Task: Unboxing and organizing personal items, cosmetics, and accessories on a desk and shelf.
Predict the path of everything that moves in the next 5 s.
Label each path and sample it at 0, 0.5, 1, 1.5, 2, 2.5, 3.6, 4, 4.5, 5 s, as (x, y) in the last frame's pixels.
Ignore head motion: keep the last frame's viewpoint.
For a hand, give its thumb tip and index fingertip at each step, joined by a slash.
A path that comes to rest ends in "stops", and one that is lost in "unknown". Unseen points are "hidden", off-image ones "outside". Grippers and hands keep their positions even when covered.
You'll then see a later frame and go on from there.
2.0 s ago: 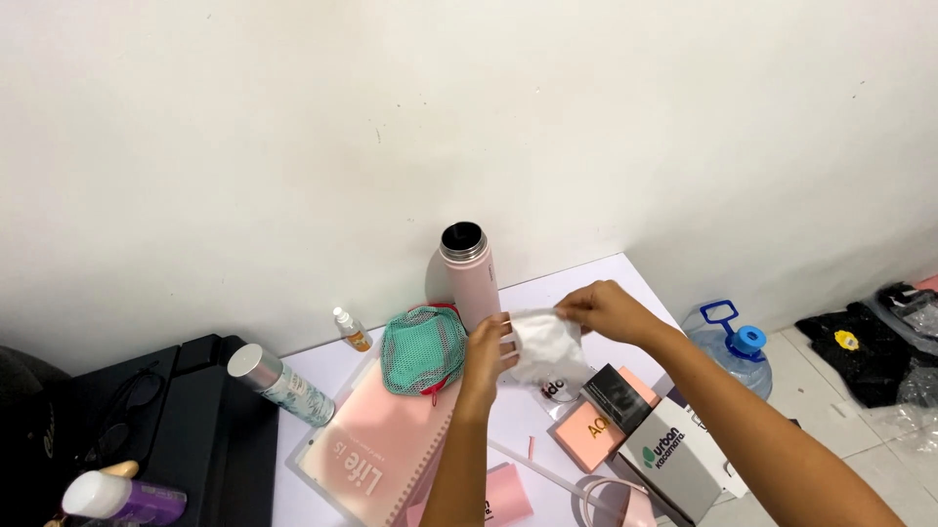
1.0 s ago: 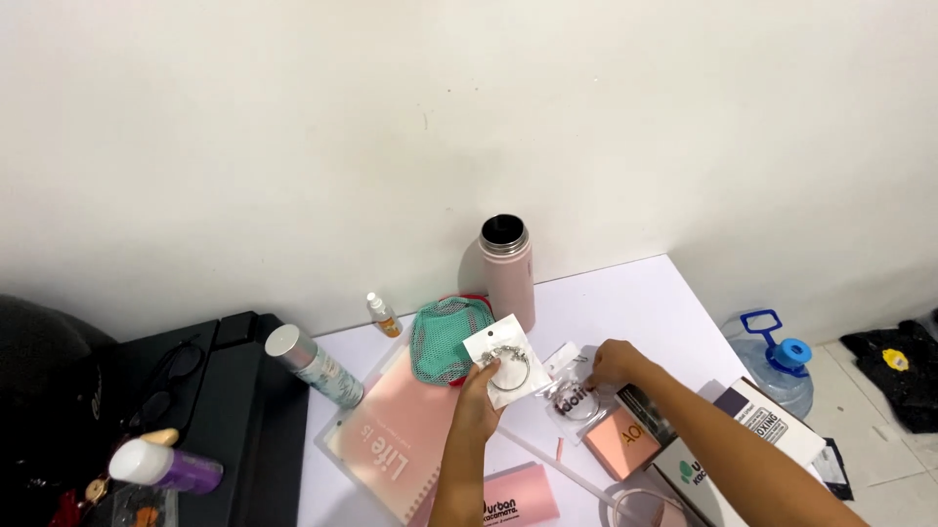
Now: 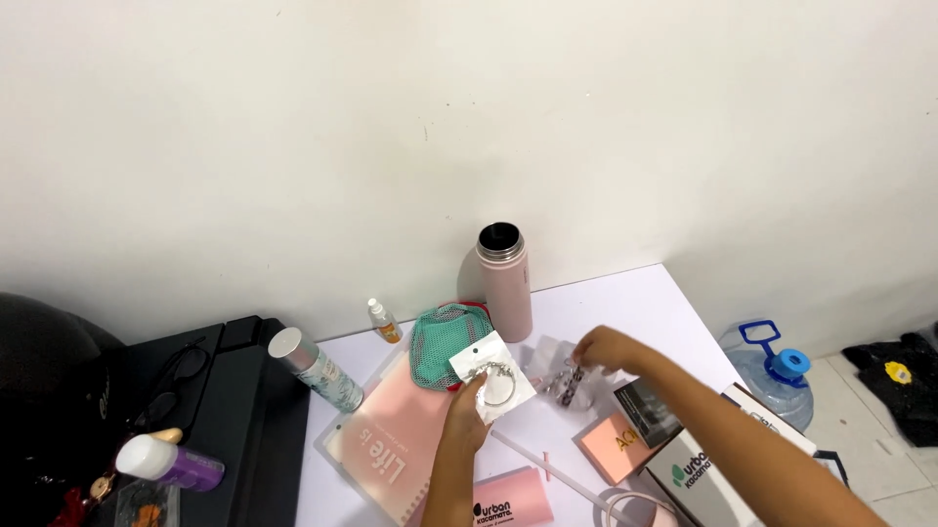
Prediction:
silver bracelet on white card: (492, 378) (532, 358) (512, 393) (351, 471) outside outside outside (20, 426) (233, 354) (259, 356)
clear idoffer plastic bag: (563, 379) (552, 352) (522, 386) (356, 456) outside outside outside (18, 413) (236, 347) (260, 350)
left hand: (485, 373)/(486, 368) (503, 349)/(532, 339) (508, 384)/(510, 367) (341, 466)/(339, 445) outside outside/(85, 523) outside/(57, 512) outside/(25, 399) (212, 352)/(234, 354) (230, 354)/(248, 358)
right hand: (583, 364)/(574, 365) (581, 328)/(569, 332) (545, 359)/(537, 361) (355, 458)/(358, 439) outside outside/(137, 510) outside/(74, 509) (51, 407)/(92, 396) (244, 352)/(253, 355) (277, 355)/(307, 342)

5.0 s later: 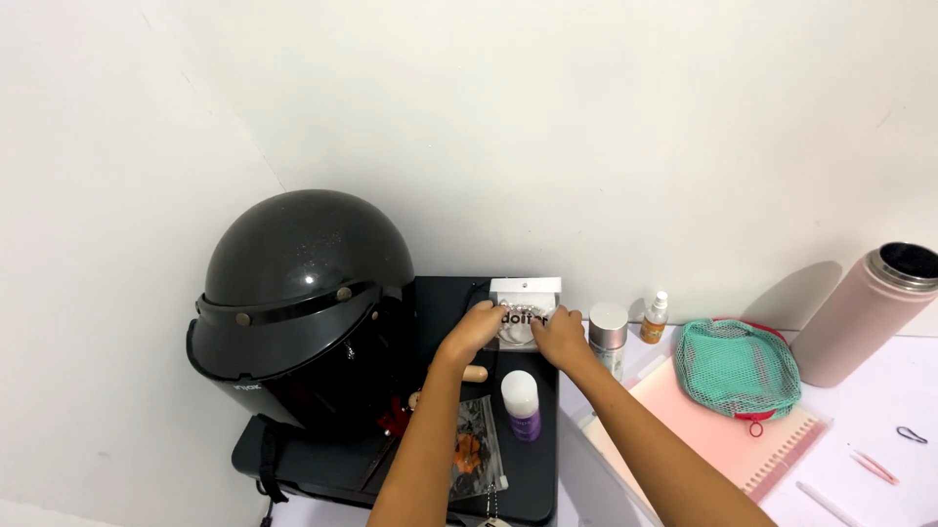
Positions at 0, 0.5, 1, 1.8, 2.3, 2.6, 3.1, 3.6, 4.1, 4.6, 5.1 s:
clear zip pouch with orange DIY label and tag: (472, 449) (472, 449) (473, 433) (454, 440) (644, 481) (739, 426) (793, 449) (788, 448) (804, 452) (808, 429) (831, 402)
small black hair tie: (910, 435) (910, 435) (910, 435) (910, 435) (910, 435) (910, 435) (910, 435) (857, 430) (805, 426) hidden hidden
left hand: (505, 310)/(510, 318) (469, 330)/(471, 314) (504, 444)/(471, 397) (466, 435)/(452, 446) (650, 480)/(634, 494) (742, 427)/(728, 441) (795, 435)/(784, 454) (791, 443)/(788, 454) (809, 451)/(802, 449) (785, 423)/(782, 433) (802, 396)/(798, 423)
right hand: (532, 322)/(556, 317) (533, 290)/(545, 267) (510, 477)/(510, 466) (471, 483)/(474, 470) outside/(656, 505) (777, 488)/(756, 453) (880, 467)/(853, 438) (866, 430)/(858, 427) (821, 428)/(809, 425) (834, 427)/(814, 409) (845, 428)/(846, 418)

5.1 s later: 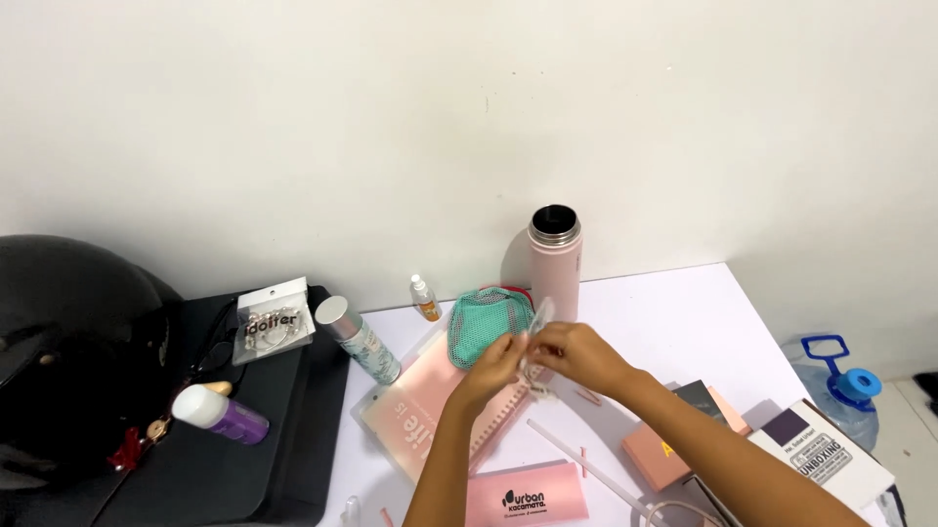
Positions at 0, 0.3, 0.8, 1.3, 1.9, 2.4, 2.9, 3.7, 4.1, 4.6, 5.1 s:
clear zip pouch with orange DIY label and tag: (535, 340) (519, 355) (472, 362) (457, 364) (457, 365) (424, 357) (286, 310) (254, 326) stops
left hand: (526, 339)/(529, 362) (507, 350)/(506, 352) (455, 345)/(473, 341) (441, 332)/(455, 342) (457, 344)/(454, 336) (396, 331)/(398, 328) (158, 314)/(171, 294) (177, 340)/(197, 329) (187, 346)/(218, 338) (217, 372)/(205, 354) (391, 349)/(348, 327)
right hand: (531, 360)/(534, 351) (520, 335)/(522, 325) (493, 333)/(490, 337) (481, 325)/(470, 333) (466, 335)/(464, 331) (462, 360)/(463, 358) (326, 289)/(328, 290) (291, 289)/(286, 278) (300, 289)/(286, 281) (460, 321)/(449, 292) (351, 343)/(333, 291)

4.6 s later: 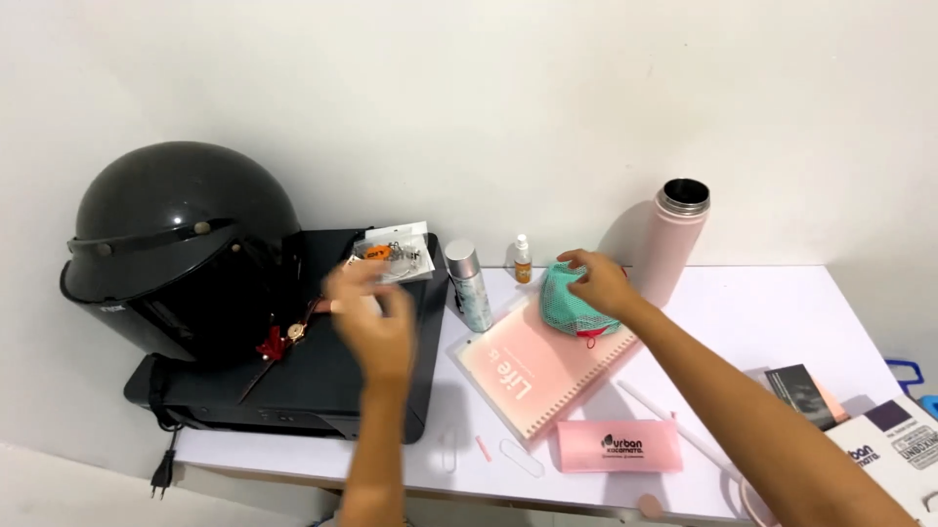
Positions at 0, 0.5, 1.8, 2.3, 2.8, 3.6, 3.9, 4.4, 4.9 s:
patterned spray can with silver cap: (469, 287) (465, 292) (516, 305) (505, 395) outside hidden hidden hidden hidden
left hand: (382, 287)/(379, 268) (492, 306)/(451, 281) (543, 308)/(509, 279) (529, 381)/(484, 349) outside outside outside unknown
right hand: (571, 286)/(561, 258) (470, 291)/(462, 238) (504, 278)/(496, 248) (498, 396)/(459, 347) outside/(234, 496) unknown

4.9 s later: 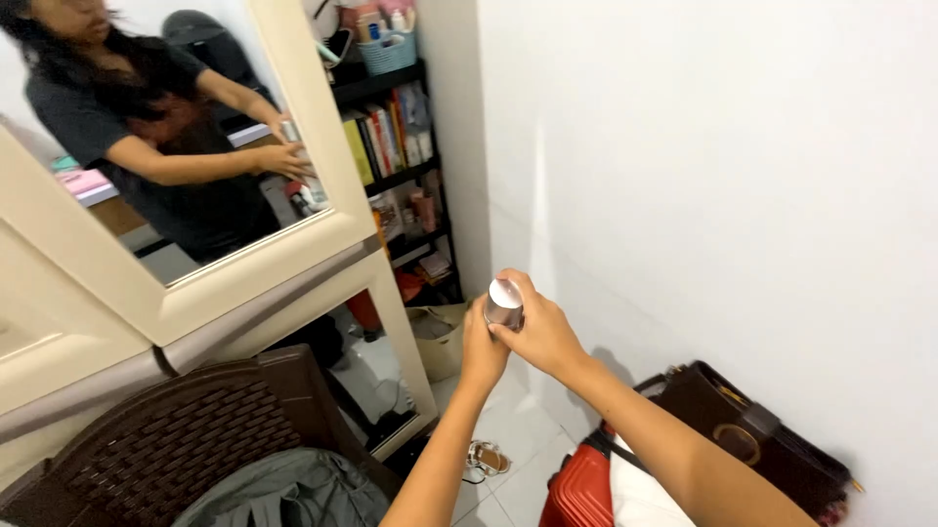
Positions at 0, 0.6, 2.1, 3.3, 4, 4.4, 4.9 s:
patterned spray can with silver cap: (503, 312) (442, 246) (398, 178) hidden (402, 225) (403, 229) (402, 222)
translucent plastic cup: hidden hidden hidden hidden (420, 228) (422, 225) (421, 258)
left hand: (512, 328)/(494, 292) (460, 309)/(442, 293) (415, 258)/(402, 261) (404, 259)/(386, 273) (415, 249)/(409, 259) (414, 252)/(401, 261) (412, 260)/(416, 268)
right hand: (492, 329)/(502, 274) (452, 274)/(460, 238) (403, 221)/(403, 200) (413, 267)/(414, 267) (435, 251)/(423, 236) (434, 248)/(429, 229) (450, 247)/(455, 246)

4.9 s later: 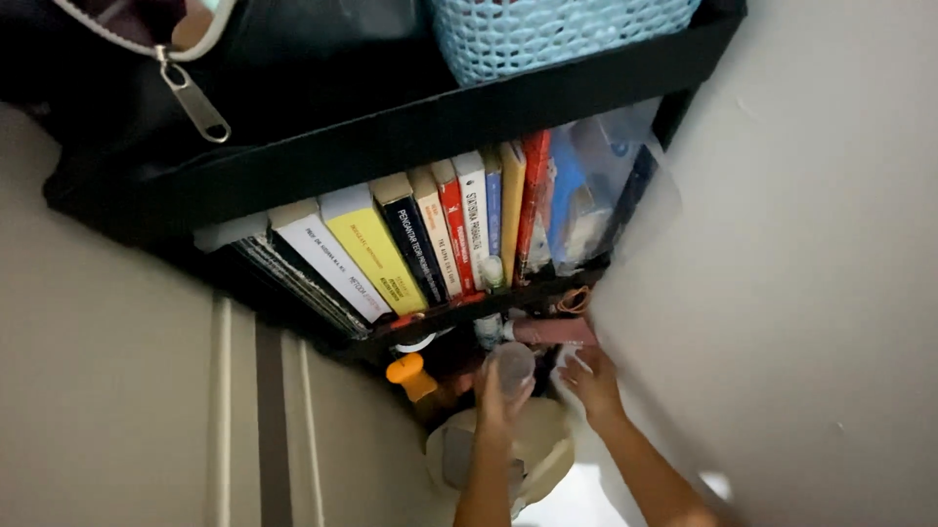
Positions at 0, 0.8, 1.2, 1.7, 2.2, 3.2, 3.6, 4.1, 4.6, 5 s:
translucent plastic cup: (510, 367) (463, 351) (452, 350) (457, 345) (461, 344) (468, 355) hidden hidden hidden hidden
dusty pink cosmetic tube: (554, 331) (518, 323) (520, 323) (521, 325) (521, 325) (521, 325) (521, 325) hidden hidden hidden
left hand: (493, 359)/(496, 354) (454, 346)/(450, 344) (454, 338)/(445, 327) (473, 362)/(445, 361) (482, 368)/(459, 377) (560, 478)/(537, 443) outside outside unknown
right hand: (570, 360)/(578, 346) (526, 332)/(528, 312) (524, 328)/(532, 308) (519, 352)/(528, 336) (524, 382)/(524, 370) (544, 466)/(560, 418) outside outside unknown

